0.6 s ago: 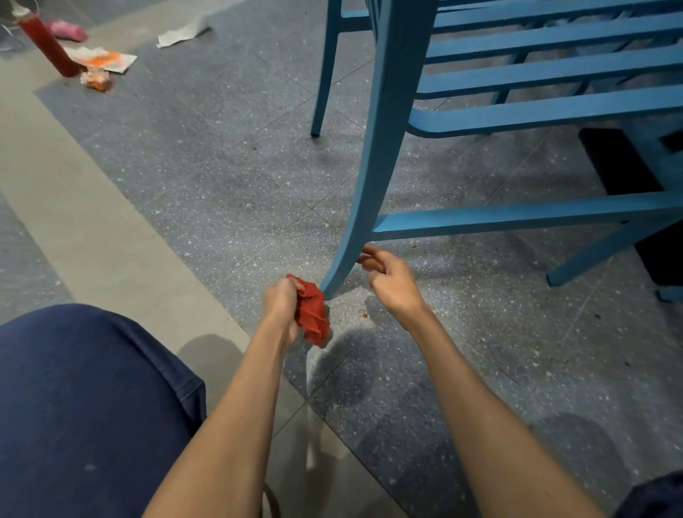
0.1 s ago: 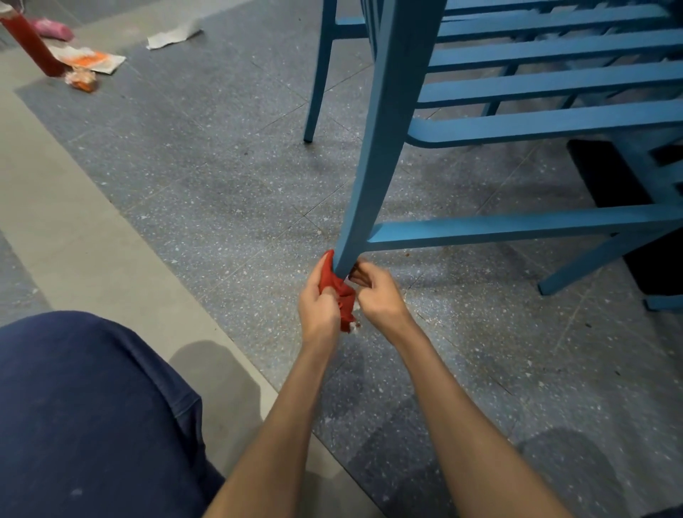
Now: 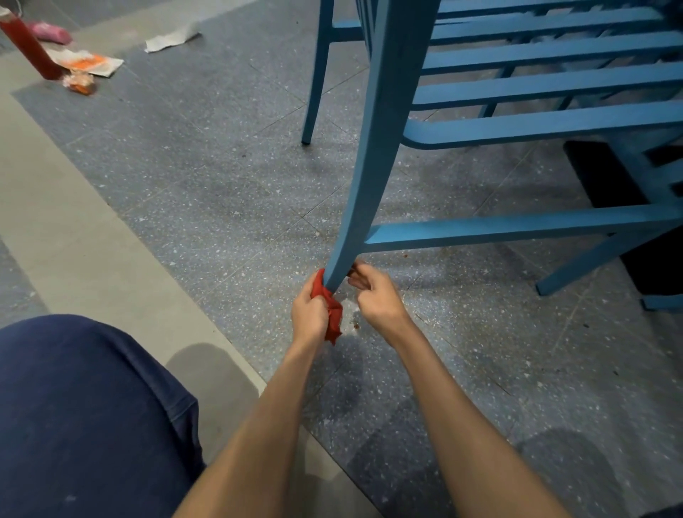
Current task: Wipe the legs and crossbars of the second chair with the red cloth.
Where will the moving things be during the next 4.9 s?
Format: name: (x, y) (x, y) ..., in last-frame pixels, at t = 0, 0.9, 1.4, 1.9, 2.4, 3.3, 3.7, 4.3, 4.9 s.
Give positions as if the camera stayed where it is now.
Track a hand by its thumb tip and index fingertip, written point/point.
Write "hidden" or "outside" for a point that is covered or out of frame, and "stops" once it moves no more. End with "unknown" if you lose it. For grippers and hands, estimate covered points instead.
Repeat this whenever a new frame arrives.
red cloth: (329, 307) (325, 318) (326, 297) (339, 282) (312, 318) (312, 290) (319, 308) (333, 276) (329, 328)
left hand: (325, 308)/(331, 271) (290, 284)/(326, 266) (298, 289)/(326, 273) (292, 287)/(327, 273) (283, 309)/(310, 296) (309, 291)/(312, 286) (313, 283)/(317, 287) (325, 250)/(330, 244) (321, 305)/(322, 305)
right hand: (362, 300)/(343, 258) (336, 305)/(323, 297) (322, 281)/(333, 273) (336, 263)/(349, 256) (311, 300)/(326, 291) (299, 291)/(329, 288) (348, 329)/(347, 321) (348, 284)/(342, 268) (357, 328)/(353, 315)

